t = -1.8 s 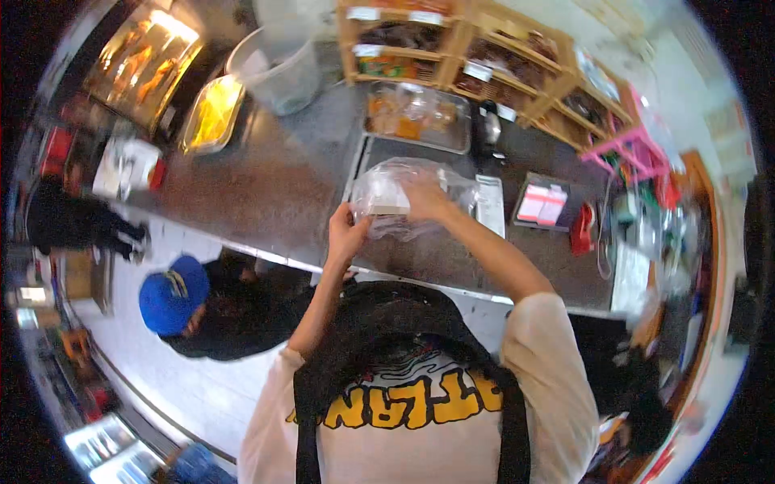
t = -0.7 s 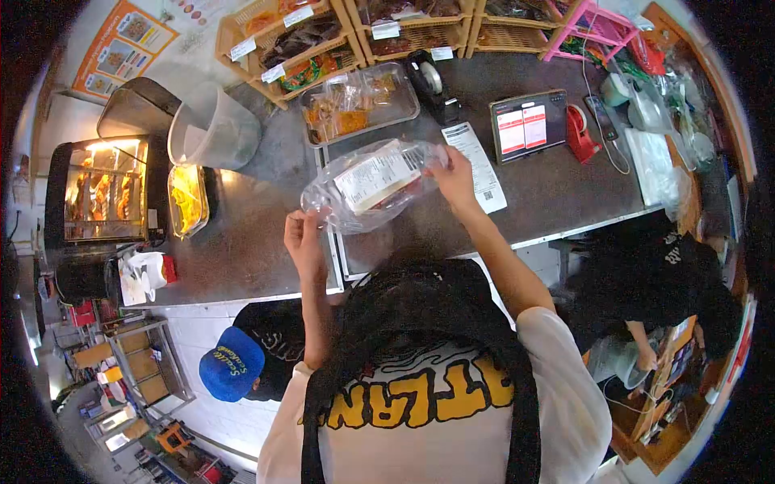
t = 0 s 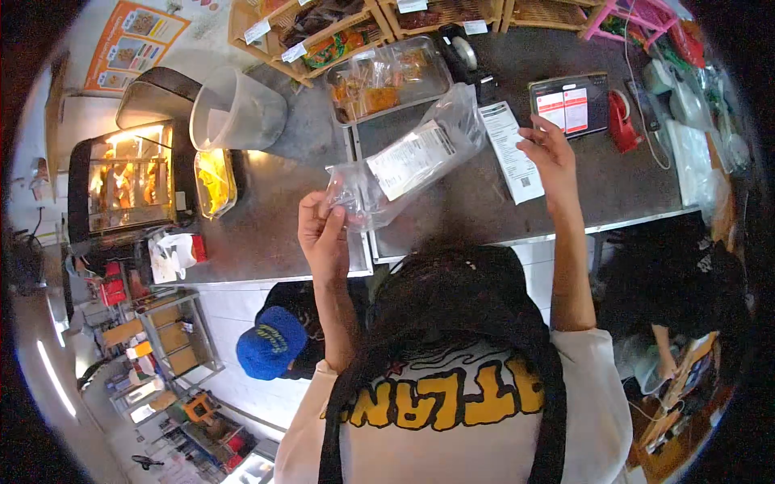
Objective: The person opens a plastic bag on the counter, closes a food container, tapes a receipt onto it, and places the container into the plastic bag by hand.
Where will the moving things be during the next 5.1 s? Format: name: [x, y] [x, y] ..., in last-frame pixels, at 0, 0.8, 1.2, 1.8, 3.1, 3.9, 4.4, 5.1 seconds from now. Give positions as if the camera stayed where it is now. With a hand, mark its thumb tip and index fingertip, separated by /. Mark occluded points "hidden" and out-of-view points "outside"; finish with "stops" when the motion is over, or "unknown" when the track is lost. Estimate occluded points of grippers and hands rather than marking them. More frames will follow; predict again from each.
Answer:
clear plastic carrier bag: [406, 163] [417, 157] [421, 155] [429, 152] [418, 147] [408, 173] [389, 174] [411, 167]
small clear plastic packet: hidden hidden hidden [707, 101] [693, 87] [538, 57] [337, 178] [422, 155]
left hand: [341, 208]/[329, 197] [357, 200]/[335, 167] [357, 198]/[331, 166] [369, 183]/[349, 157] [362, 155]/[335, 150] [341, 198]/[325, 186] [333, 196]/[322, 185] [354, 211]/[317, 191]
right hand: [523, 145]/[531, 119] [543, 168]/[545, 153] [555, 164]/[555, 150] [640, 142]/[637, 142] [708, 106]/[710, 103] [527, 105]/[525, 93] [365, 197]/[366, 186] [443, 187]/[440, 181]

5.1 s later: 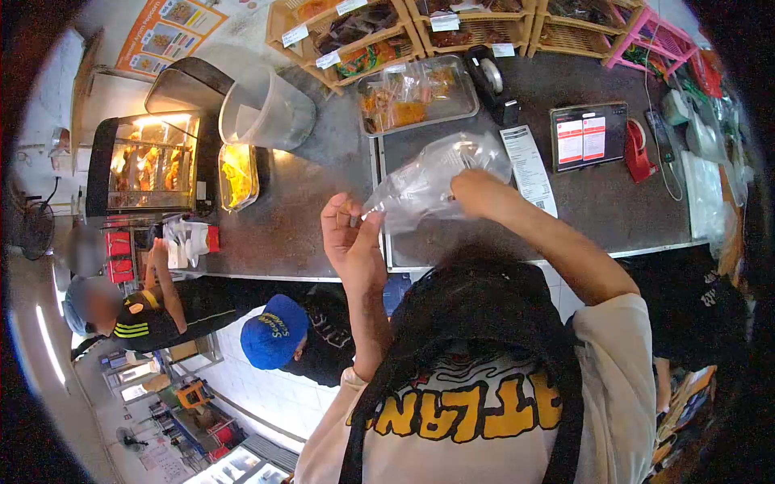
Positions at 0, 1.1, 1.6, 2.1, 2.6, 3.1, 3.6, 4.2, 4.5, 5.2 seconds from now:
clear plastic carrier bag: [434, 181] [441, 178] [435, 176] [421, 173] [403, 194] [411, 204] [403, 213] [428, 196] [443, 187] [437, 183]
white sachet with teal print: hidden hidden hidden outside [464, 139] [404, 213] [415, 225] [441, 198] [451, 188] [436, 200]
left hand: [378, 218]/[345, 195] [373, 210]/[352, 199] [358, 206]/[338, 195] [360, 218]/[335, 211] [359, 216]/[336, 209] [359, 241]/[335, 232] [396, 180]/[372, 162] [425, 214]/[398, 193] [396, 210]/[390, 206] [418, 209]/[414, 207]
right hand: [462, 203]/[459, 198] [456, 202]/[445, 193] [595, 20]/[593, 13] outside [521, 126]/[498, 97] [486, 150]/[486, 117] [417, 180]/[403, 136] [438, 210]/[445, 156] [510, 163]/[514, 140] [449, 205]/[454, 167]

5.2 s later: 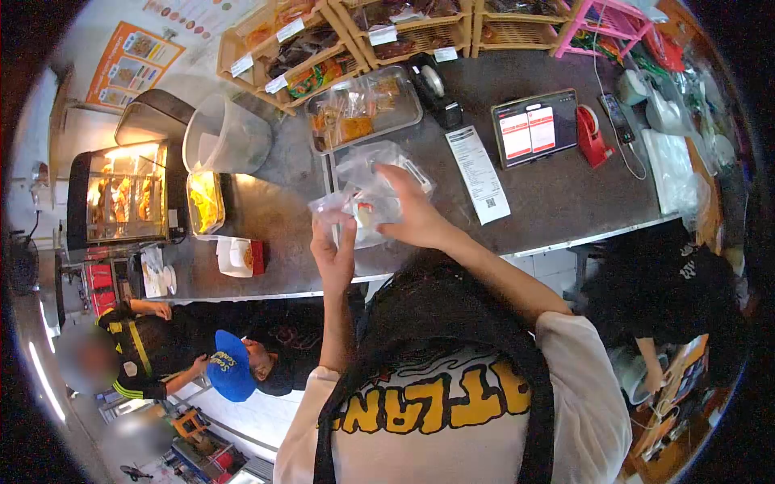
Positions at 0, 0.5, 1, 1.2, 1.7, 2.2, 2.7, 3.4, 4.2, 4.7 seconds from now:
clear plastic carrier bag: [369, 194] [384, 195] [391, 196] [392, 202] [385, 196] [379, 175] [382, 147] [366, 153] [380, 214] [364, 237]
red and white food box with receipt: [394, 188] [394, 188] [394, 188] [394, 188] [394, 188] [390, 173] [402, 154] [383, 165] [403, 210] [403, 210]
white sachet with teal print: [369, 211] [384, 204] [397, 199] [398, 197] [402, 193] [394, 180] [395, 159] [385, 155] hidden hidden
left hand: [351, 221]/[348, 219] [377, 230]/[353, 197] [391, 205]/[385, 179] [392, 199]/[386, 179] [387, 178]/[391, 171] [364, 147]/[374, 147] [376, 100]/[387, 111] [350, 124]/[344, 104] [321, 245]/[313, 230] [294, 245]/[280, 237]
right hand: [385, 214]/[385, 177] [367, 216]/[368, 183] [401, 221]/[404, 186] [376, 205]/[367, 179] [408, 208]/[396, 187] [433, 155]/[438, 147] [424, 137]/[424, 115] [416, 168]/[428, 143] [636, 120]/[636, 120] [655, 97]/[661, 110]

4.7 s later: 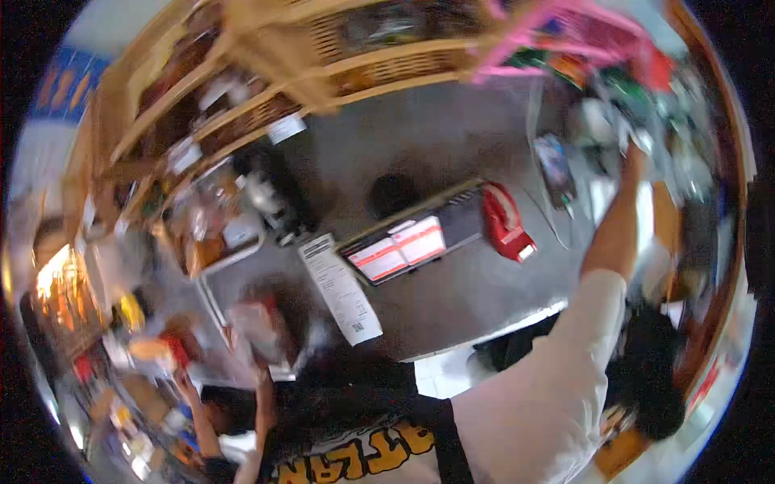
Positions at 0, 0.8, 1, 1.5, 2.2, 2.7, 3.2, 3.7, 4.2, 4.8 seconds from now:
clear plastic carrier bag: [257, 333] [264, 365] [263, 386] [264, 365] [247, 365] [241, 356] [245, 361] [246, 367] [248, 373] [263, 373]
thin bag tie: hidden hidden [265, 342] [265, 360] [266, 384] [250, 385] [259, 374] [261, 371] [258, 376] [258, 368]
left hand: [200, 364]/[188, 355] [268, 358]/[255, 344] [260, 371]/[234, 361] [266, 378]/[255, 367] [254, 360]/[252, 351] [259, 347]/[257, 334] [254, 360]/[253, 348] [253, 363]/[253, 355] [251, 368]/[253, 362] [264, 369]/[259, 364]
right hand: [622, 133]/[626, 148] [342, 320]/[338, 308] [274, 348]/[273, 345] [275, 361]/[272, 350] [264, 387]/[260, 377] [253, 388]/[250, 384] [258, 371]/[259, 372] [261, 376]/[263, 371] [258, 379]/[262, 374] [259, 369]/[260, 366]

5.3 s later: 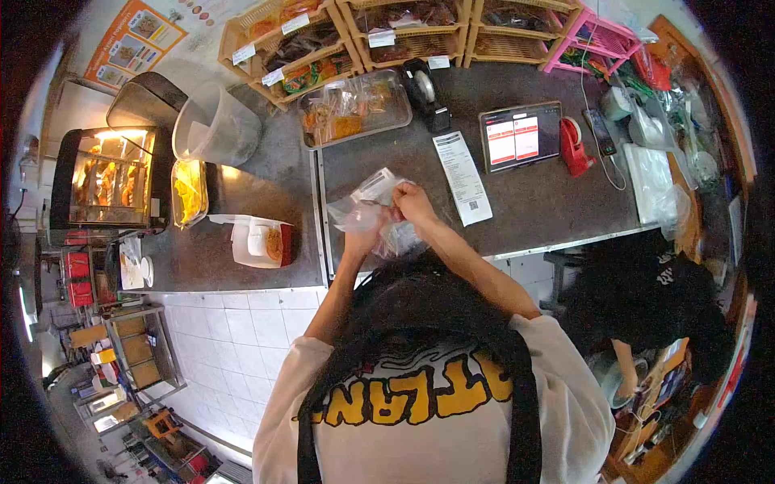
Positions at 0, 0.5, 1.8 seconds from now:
left hand: [384, 214]/[382, 212] [380, 201]/[381, 201] [335, 261]/[335, 256]
right hand: [393, 196]/[392, 203] [398, 210]/[397, 211] [372, 202]/[375, 187]

